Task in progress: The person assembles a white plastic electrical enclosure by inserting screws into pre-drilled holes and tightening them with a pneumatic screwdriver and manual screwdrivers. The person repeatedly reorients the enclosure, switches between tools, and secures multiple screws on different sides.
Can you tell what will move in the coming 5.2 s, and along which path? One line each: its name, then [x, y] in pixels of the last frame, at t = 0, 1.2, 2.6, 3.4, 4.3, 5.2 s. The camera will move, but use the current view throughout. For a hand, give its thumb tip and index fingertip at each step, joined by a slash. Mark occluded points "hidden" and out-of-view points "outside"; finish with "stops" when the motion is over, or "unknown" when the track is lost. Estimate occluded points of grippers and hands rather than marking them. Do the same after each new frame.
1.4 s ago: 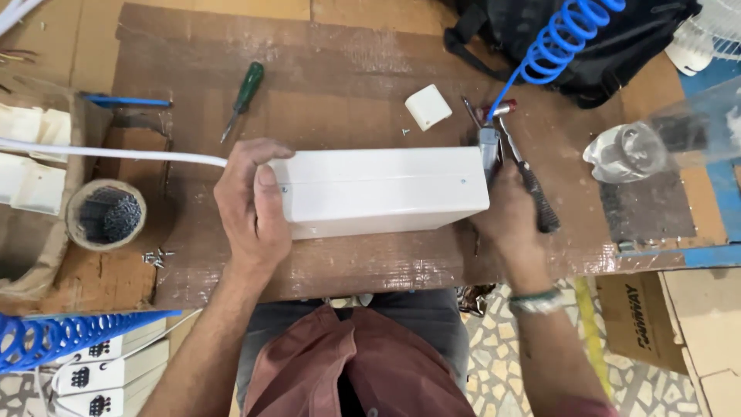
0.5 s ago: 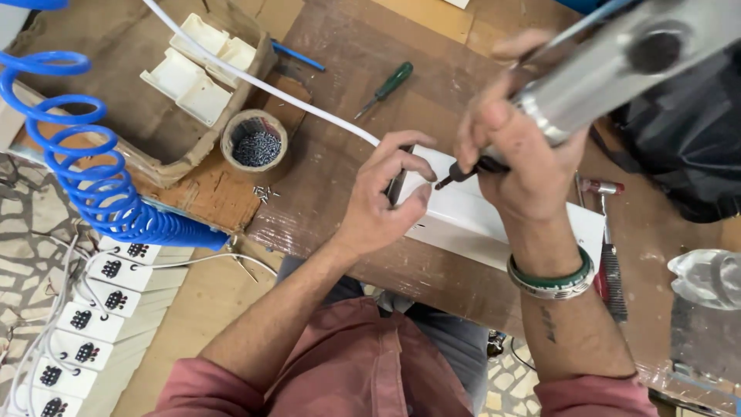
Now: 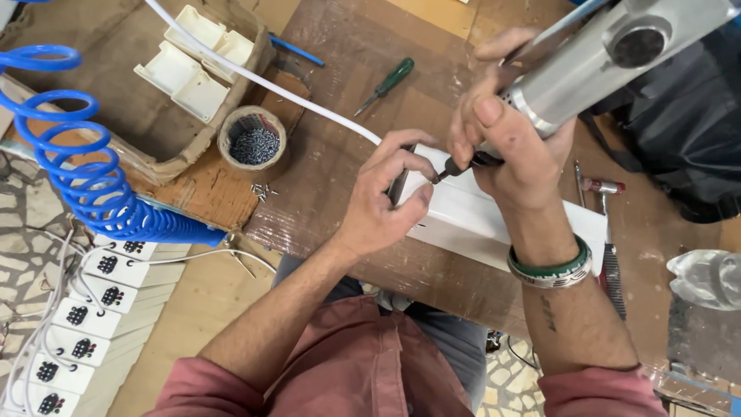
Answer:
silver pneumatic screwdriver: [573, 83] [530, 87] [485, 100] [514, 86] [659, 249] [633, 268]
long red-handled screwdriver: [593, 237] [593, 237] [593, 237] [593, 237] [593, 237] [619, 196]
white electrical enclosure with cable: [492, 220] [500, 224] [494, 225] [494, 222] [511, 226] [529, 239]
left hand: [426, 197]/[429, 183] [441, 185]/[440, 175] [457, 203]/[453, 113] [461, 196]/[453, 155] [442, 194]/[436, 190] [450, 201]/[468, 151]
right hand: [477, 106]/[485, 48] [430, 142]/[459, 50] [405, 176]/[410, 126] [426, 153]/[445, 69] [648, 266]/[697, 247] [679, 197]/[652, 211]

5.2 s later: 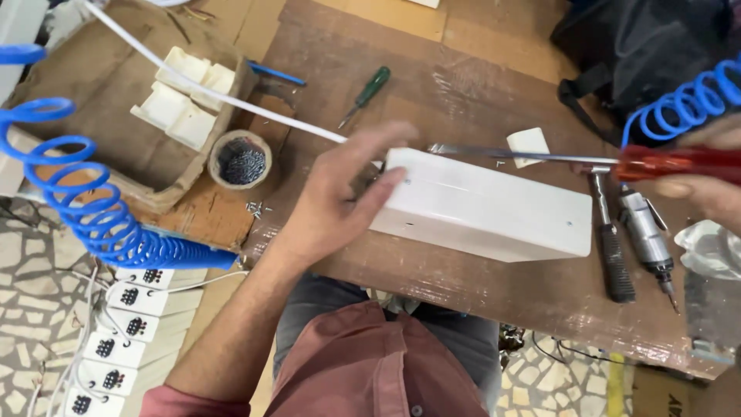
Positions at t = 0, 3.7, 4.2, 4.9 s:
long red-handled screwdriver: [619, 163] [600, 136] [607, 185] [624, 302]
left hand: [403, 181]/[408, 131] [412, 185]/[412, 173] [320, 229]/[319, 216] [205, 192]/[211, 187]
right hand: [683, 156]/[658, 174] [641, 33]/[661, 26] unknown

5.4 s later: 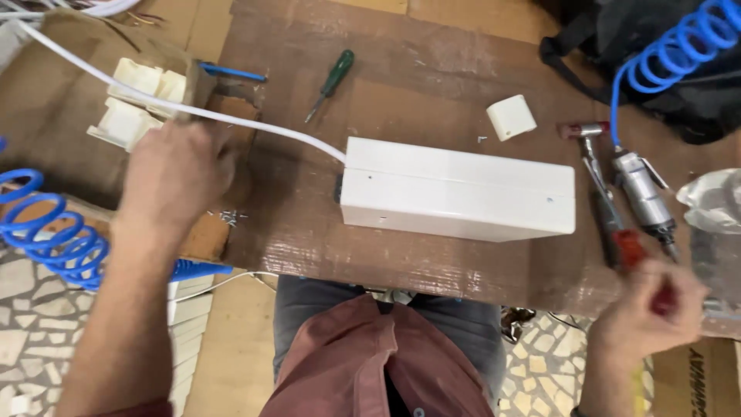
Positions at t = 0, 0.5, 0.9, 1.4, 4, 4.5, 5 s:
long red-handled screwdriver: [625, 241] [559, 247] stops
small green-handled screwdriver: [332, 82] [361, 68] [366, 50] [356, 88] [379, 102] [389, 101] [322, 32]
red-tipped hammer with black grip: [602, 197] [667, 196] [612, 188] [629, 163] hidden [594, 14] [726, 170]
left hand: [226, 153]/[204, 154] [360, 71]/[358, 67] [357, 46]/[370, 16] [358, 95]/[372, 47] [413, 114]/[381, 149] [418, 119]/[384, 149] [361, 45]/[358, 76]
right hand: [648, 263]/[646, 270] [650, 234]/[679, 231] [603, 218]/[614, 204] [640, 191]/[637, 182] unknown

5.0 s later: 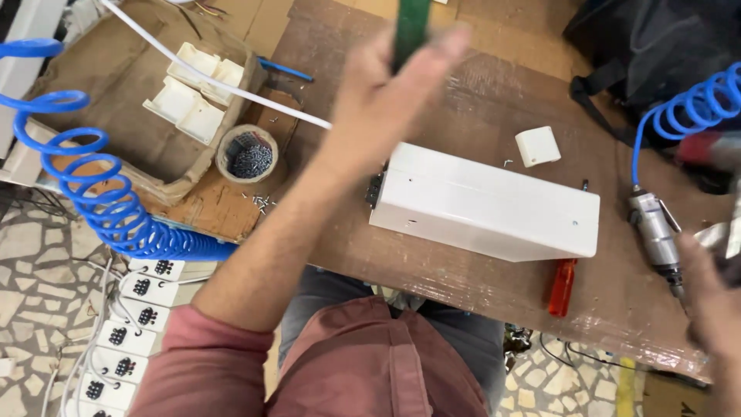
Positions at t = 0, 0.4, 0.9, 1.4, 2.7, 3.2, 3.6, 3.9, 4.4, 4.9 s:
small green-handled screwdriver: [410, 41] [318, 191] [346, 134] stops
red-tipped hammer with black grip: [729, 220] [626, 287] [592, 286] stops
white electrical enclosure with cable: [484, 204] [484, 204] [493, 206] [488, 198] [481, 179] [477, 186] [471, 186] stops
small metal screw: hidden hidden hidden hidden [418, 239] [418, 166] [414, 167] [415, 168] [411, 168] hidden
left hand: [447, 56]/[431, 84] [318, 203]/[308, 193] [285, 156]/[289, 151] [252, 153]/[254, 159] [409, 241]/[396, 177] [416, 210]/[401, 111] stops
right hand: [696, 240]/[685, 249] [629, 308]/[654, 303] [618, 227]/[597, 191] [613, 214]/[580, 183] [419, 252]/[421, 236] [434, 172]/[425, 161] [434, 173]/[426, 168] [432, 173]/[427, 162] [430, 171]/[424, 164] [431, 173]/[420, 165]

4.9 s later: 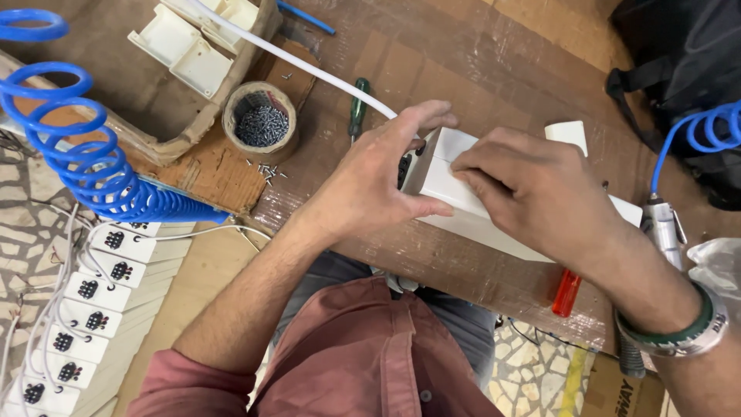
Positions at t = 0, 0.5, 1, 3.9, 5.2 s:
long red-handled screwdriver: [567, 287] [567, 287] [567, 287] [614, 119] hidden
white electrical enclosure with cable: [519, 203] [567, 202] [575, 209] [548, 216] [548, 219]
small metal screw: hidden hidden hidden [465, 168] [479, 149]
left hand: [441, 221]/[446, 106] [458, 220]/[462, 103] [462, 217]/[464, 105] [450, 184]/[466, 166] [481, 161]/[486, 147]
right hand: [471, 180]/[461, 170] [483, 176]/[477, 166] [489, 177]/[485, 168] outside unknown

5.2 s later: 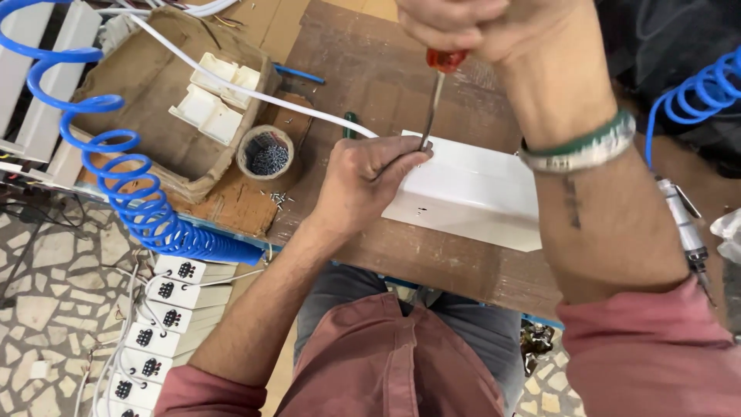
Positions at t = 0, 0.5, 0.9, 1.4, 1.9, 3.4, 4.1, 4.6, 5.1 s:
long red-handled screwdriver: hidden hidden hidden [433, 87] [431, 130] [450, 70] [597, 105] [655, 119] [638, 192]
left hand: [426, 158]/[429, 147] [419, 160]/[423, 147] [425, 161]/[430, 150] [414, 166]/[423, 149] [425, 166]/[432, 149] [415, 163]/[423, 143] [411, 171]/[423, 141] [402, 170]/[428, 134] [418, 157]/[418, 143]

